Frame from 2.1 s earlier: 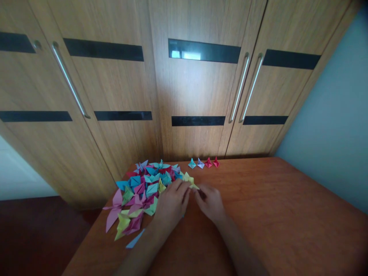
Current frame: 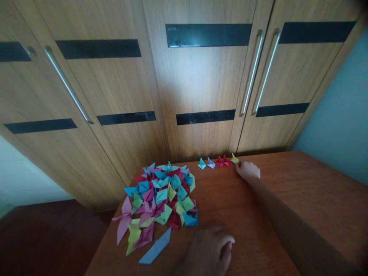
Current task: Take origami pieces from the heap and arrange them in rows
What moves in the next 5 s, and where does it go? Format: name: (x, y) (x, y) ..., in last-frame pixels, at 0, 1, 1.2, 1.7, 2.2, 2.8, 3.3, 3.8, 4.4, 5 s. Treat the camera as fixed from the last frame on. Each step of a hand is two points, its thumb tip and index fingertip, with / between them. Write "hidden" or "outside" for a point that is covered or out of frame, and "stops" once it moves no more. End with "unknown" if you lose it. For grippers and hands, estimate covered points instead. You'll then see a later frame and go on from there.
light green origami boat: (164, 214) (164, 214) (164, 214) (164, 214) (168, 211) (174, 206) (198, 200) (203, 196) (203, 202) (250, 163)
left hand: (227, 246)/(236, 247) (228, 247)/(238, 244) (223, 238)/(232, 237) (164, 209)/(165, 209) (168, 217)/(164, 222) (173, 219)/(172, 224) (196, 211)/(196, 214) (191, 197)/(190, 190) (195, 201)/(196, 201) (196, 206)/(200, 207)
right hand: (237, 164)/(239, 166) (237, 169)/(239, 172) (233, 178)/(234, 180) (229, 191)/(228, 194) (228, 191)/(228, 194) (226, 189)/(225, 192) (207, 209)/(201, 204) (214, 197)/(210, 199) (212, 202)/(209, 203) (254, 168)/(254, 170)

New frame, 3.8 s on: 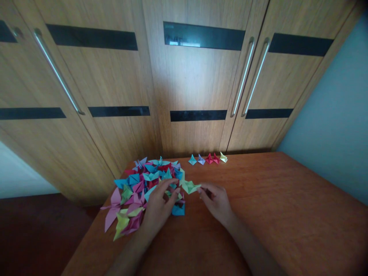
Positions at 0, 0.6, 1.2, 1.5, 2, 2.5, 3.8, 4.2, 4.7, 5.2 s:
light green origami boat: (189, 187) (189, 192) (237, 161) (234, 158) (231, 156) stops
light blue origami boat: (149, 193) (149, 193) (149, 193) (149, 193) (149, 193) (149, 193) (151, 189) (163, 179) (185, 192) (197, 180)
left hand: (178, 189)/(179, 182) (182, 192)/(184, 192) (183, 197)/(187, 198) (184, 198)/(188, 199) (183, 198)/(188, 200) (183, 201)/(189, 203) (156, 188)/(160, 186) (156, 178)/(158, 172) (177, 190)/(179, 188) (178, 190)/(181, 187)
right hand: (200, 189)/(197, 191) (198, 194)/(196, 195) (240, 166)/(240, 168) (236, 162)/(238, 165) (233, 161)/(237, 162) (236, 161)/(239, 164) (218, 180)/(217, 182) (210, 179)/(209, 182) (193, 194)/(190, 191) (205, 183)/(205, 185)

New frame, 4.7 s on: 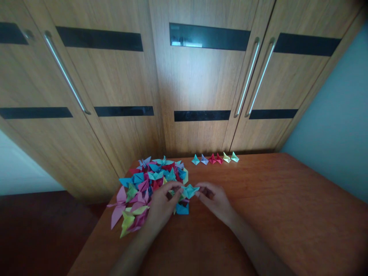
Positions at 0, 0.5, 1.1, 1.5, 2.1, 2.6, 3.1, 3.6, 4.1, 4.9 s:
light blue origami boat: (190, 191) (202, 180) (248, 161) (243, 157) stops
yellow origami boat: (165, 181) (165, 181) (165, 181) (165, 181) (165, 181) (165, 181) (165, 181) (167, 189) (168, 185) (192, 193)
left hand: (182, 189)/(183, 187) (183, 189)/(185, 186) (186, 191)/(189, 192) (186, 191)/(189, 194) (181, 188)/(184, 190) (163, 183)/(166, 178) (158, 189)/(169, 180) (161, 189)/(170, 181) (162, 184)/(169, 180) (182, 192)/(188, 191)
right hand: (197, 193)/(194, 190) (209, 182)/(209, 184) (249, 166)/(252, 168) (245, 161)/(248, 163) (244, 162)/(247, 162) (247, 166)/(249, 166) (234, 176)/(234, 174) (231, 178)/(230, 176) (231, 177)/(229, 176) (208, 186)/(202, 189)

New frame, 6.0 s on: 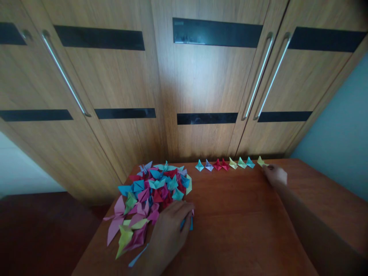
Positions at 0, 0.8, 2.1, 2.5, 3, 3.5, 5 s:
magenta origami boat: (154, 215) (154, 215) (161, 208) (194, 212) (204, 216) (227, 198) (267, 162)
left hand: (189, 214)/(198, 209) (192, 218)/(201, 215) (160, 205)/(161, 204) (190, 205)/(191, 215) (197, 215)/(199, 209) (204, 223)/(205, 210) (212, 238)/(217, 235)
right hand: (264, 166)/(266, 168) (261, 167)/(266, 168) (247, 182)/(245, 182) (206, 218)/(203, 202) (209, 211)/(207, 214) (234, 199)/(231, 197) (271, 167)/(273, 166)

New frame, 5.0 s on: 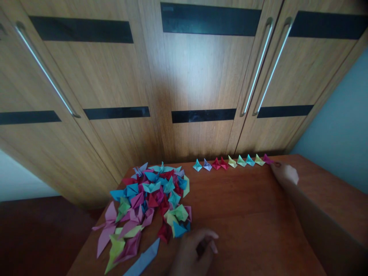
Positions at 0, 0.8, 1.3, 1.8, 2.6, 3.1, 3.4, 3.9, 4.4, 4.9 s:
blue origami boat: (181, 229) (181, 229) (181, 229) (184, 234) (192, 214) (196, 218) (196, 219) (245, 171) (272, 170) (269, 166)
left hand: (211, 246)/(217, 241) (212, 252)/(222, 244) (175, 221)/(176, 220) (178, 236)/(178, 232) (184, 222)/(188, 209) (187, 220)/(188, 202) (189, 219)/(192, 219) (208, 244)/(214, 241) (209, 238)/(211, 244) (210, 239)/(212, 245)
right hand: (271, 164)/(274, 164) (247, 177)/(246, 177) (225, 188)/(224, 190) (225, 190)/(223, 192) (212, 203)/(206, 203) (202, 217)/(200, 215) (204, 216)/(202, 218) (254, 178)/(251, 179) (276, 174)/(278, 175) (271, 172)/(274, 173)

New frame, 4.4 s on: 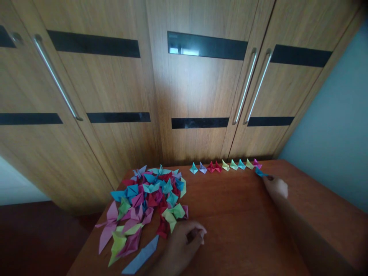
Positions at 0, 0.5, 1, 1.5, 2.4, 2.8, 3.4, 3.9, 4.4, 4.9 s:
light green origami boat: (178, 211) (178, 211) (178, 211) (178, 211) (178, 211) (180, 212) (188, 207) (192, 208) (194, 209) (198, 210)
left hand: (204, 232)/(206, 238) (205, 233)/(207, 239) (203, 233)/(207, 240) (203, 235)/(208, 236) (170, 213)/(175, 212) (171, 212)/(177, 211) (177, 210)/(183, 206) (185, 212)/(189, 205) (188, 214)/(190, 208) (191, 215)/(192, 211)
right hand: (264, 176)/(266, 178) (259, 175)/(263, 176) (259, 174)/(263, 175) (256, 177)/(256, 179) (223, 193)/(217, 193) (223, 195)/(217, 196) (214, 200)/(209, 197) (202, 214)/(195, 209) (203, 209)/(200, 207) (207, 209)/(205, 212)

